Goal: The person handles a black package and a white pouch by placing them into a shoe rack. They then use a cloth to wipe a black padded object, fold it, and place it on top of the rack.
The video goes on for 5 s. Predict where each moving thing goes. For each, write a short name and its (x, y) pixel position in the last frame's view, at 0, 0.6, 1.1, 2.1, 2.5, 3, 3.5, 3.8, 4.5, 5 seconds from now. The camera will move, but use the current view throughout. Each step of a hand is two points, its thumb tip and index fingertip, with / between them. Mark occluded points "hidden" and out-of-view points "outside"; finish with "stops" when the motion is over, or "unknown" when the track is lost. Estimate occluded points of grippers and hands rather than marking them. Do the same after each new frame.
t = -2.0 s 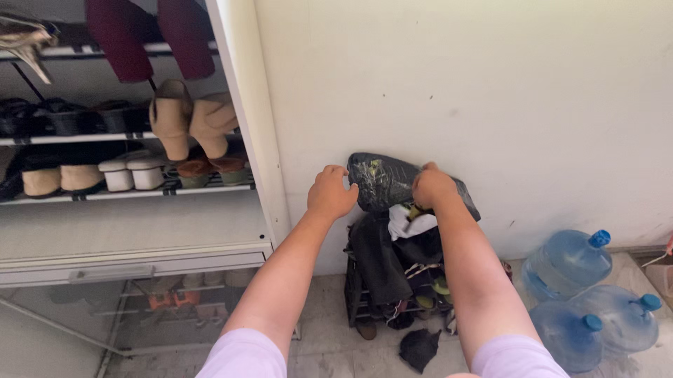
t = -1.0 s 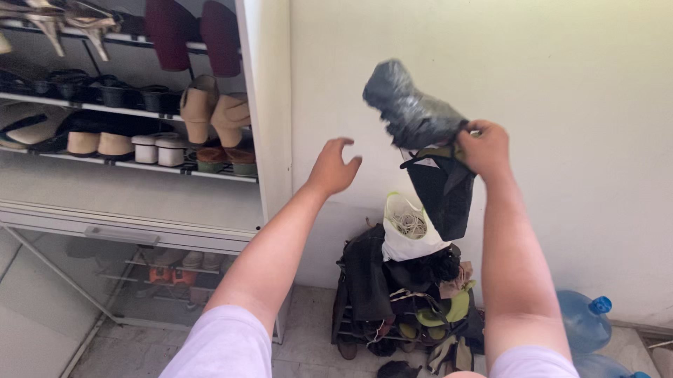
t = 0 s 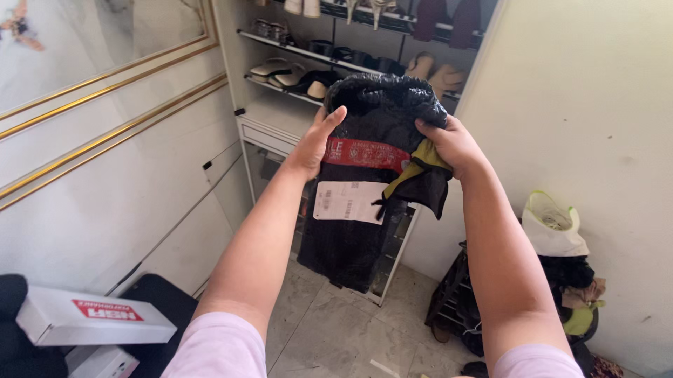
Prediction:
black plastic package with red tape and label: (363, 178) (326, 173) (339, 160) (336, 184) (336, 154) (353, 149) (324, 128) (330, 127) (319, 138) (300, 135)
olive green cloth with black trim: (422, 176) (416, 156) (394, 146) hidden hidden hidden hidden hidden hidden hidden
left hand: (343, 110)/(344, 102) (305, 113)/(302, 107) (319, 111)/(319, 111) (311, 93)/(315, 95) (320, 105)/(321, 93) (306, 69)/(325, 77) (317, 95)/(316, 77) (318, 91)/(325, 90) (318, 117)/(327, 109) (319, 97)/(328, 98)
right hand: (419, 120)/(415, 118) (430, 122)/(431, 120) (393, 145)/(397, 137) (392, 111)/(385, 111) (382, 122)/(387, 115) (391, 100)/(392, 90) (364, 132)/(370, 98) (362, 118)/(359, 109) (355, 113)/(357, 91) (337, 125)/(335, 72)

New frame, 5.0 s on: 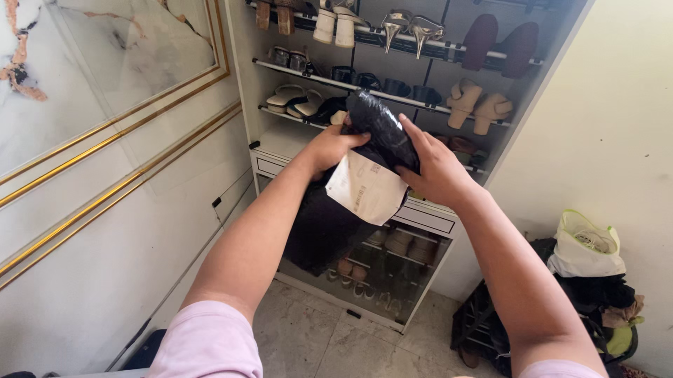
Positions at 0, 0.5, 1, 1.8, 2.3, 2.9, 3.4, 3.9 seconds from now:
black plastic package with red tape and label: (352, 184) (377, 184) (411, 219) (506, 252) (513, 190) (444, 138) (410, 163) (495, 256)
left hand: (370, 137)/(374, 135) (380, 133)/(382, 129) (417, 155)/(420, 135) (477, 245)/(478, 226) (481, 206)/(479, 193) (435, 164)/(428, 153) (359, 157)/(360, 154) (506, 197)/(502, 165)
right hand: (400, 171)/(401, 113) (414, 163)/(390, 135) (457, 188)/(457, 162) (575, 229)/(574, 190) (627, 228)/(587, 199) (512, 202)/(501, 183) (497, 174)/(503, 162) (508, 203)/(507, 179)

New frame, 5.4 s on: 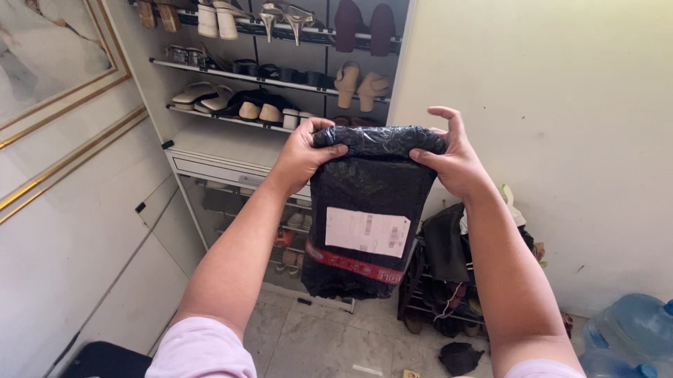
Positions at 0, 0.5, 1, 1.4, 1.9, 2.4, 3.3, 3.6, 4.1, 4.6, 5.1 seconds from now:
black plastic package with red tape and label: (368, 210) (341, 193) (357, 197) (397, 200) (418, 230) (395, 213) (342, 178) (352, 186) (394, 206) (416, 223) (363, 190)
left hand: (345, 149)/(341, 130) (317, 130)/(317, 114) (343, 135)/(347, 128) (383, 138)/(382, 127) (397, 177)/(396, 172) (344, 150)/(364, 159) (313, 131)/(320, 137) (331, 129)/(329, 124) (363, 162)/(363, 153) (373, 168)/(379, 168) (325, 157)/(330, 149)
right hand: (413, 153)/(422, 122) (382, 143)/(388, 131) (412, 147)/(414, 135) (469, 177)/(477, 138) (457, 172)/(461, 152) (417, 171)/(419, 151) (379, 154)/(389, 124) (400, 140)/(390, 143) (430, 170)/(436, 146) (445, 191)/(449, 162) (409, 162)/(397, 150)

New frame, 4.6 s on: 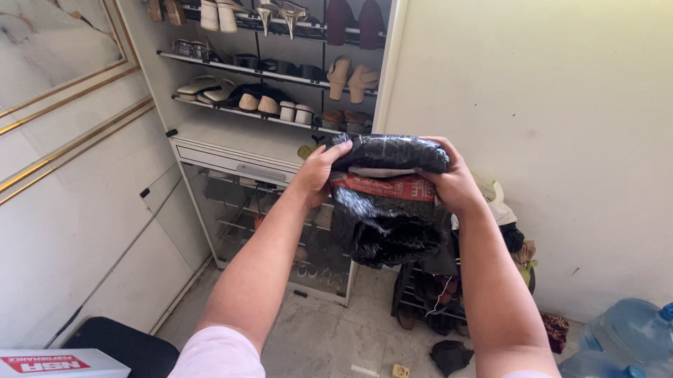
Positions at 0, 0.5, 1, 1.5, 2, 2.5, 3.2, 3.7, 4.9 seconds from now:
black plastic package with red tape and label: (387, 196) (332, 161) (294, 145) (328, 140) (369, 157) (348, 153) (227, 130) (213, 142) (233, 129)
left hand: (346, 143)/(354, 145) (304, 133)/(310, 127) (282, 119)/(293, 112) (306, 120)/(313, 116) (335, 133)/(353, 142) (315, 138)/(320, 134) (237, 129)/(240, 120) (201, 125)/(215, 130) (230, 135)/(211, 134)
right hand: (414, 167)/(419, 140) (378, 137)/(371, 129) (348, 124)/(337, 125) (364, 146)/(373, 126) (401, 156)/(409, 139) (380, 167)/(384, 150) (246, 175)/(263, 142) (231, 177)/(244, 159) (249, 143)/(261, 147)

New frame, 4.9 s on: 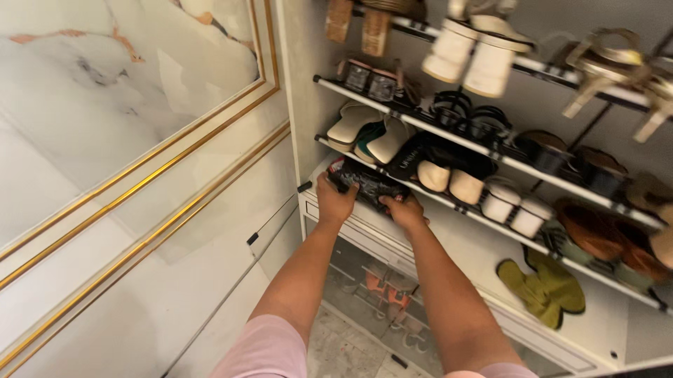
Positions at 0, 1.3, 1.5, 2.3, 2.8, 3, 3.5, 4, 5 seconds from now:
black plastic package with red tape and label: (368, 184) (349, 170) (348, 171) (343, 174) stops
left hand: (356, 184)/(327, 173) (349, 184)/(337, 162) (358, 190)/(330, 160) (362, 192)/(356, 180) (575, 315)/(568, 306) outside outside outside outside
right hand: (380, 198)/(391, 201) (360, 191)/(377, 175) (358, 198)/(379, 179) (380, 212)/(390, 187) (558, 320)/(555, 301) outside outside outside outside

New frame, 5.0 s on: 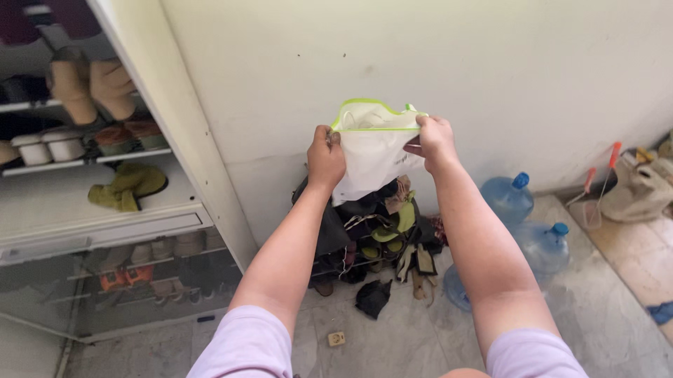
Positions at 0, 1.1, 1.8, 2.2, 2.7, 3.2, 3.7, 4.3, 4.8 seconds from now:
white pouch with green zipper: (373, 150) (295, 191) (144, 267) (145, 280) (126, 253) (138, 269) (130, 347) (115, 323) (110, 266)
left hand: (336, 135)/(332, 134) (180, 159)/(181, 166) outside outside (7, 255)/(6, 244) (30, 264)/(28, 253) (110, 227)/(118, 213) (80, 250)/(88, 238) (18, 270)/(14, 259)
right hand: (419, 118)/(412, 118) (377, 118)/(369, 122) (247, 200)/(237, 199) (224, 177)/(219, 189) (208, 153)/(202, 161) (174, 183)/(175, 191) (153, 207)/(162, 214) (124, 195)/(139, 207) (185, 120)/(187, 148)

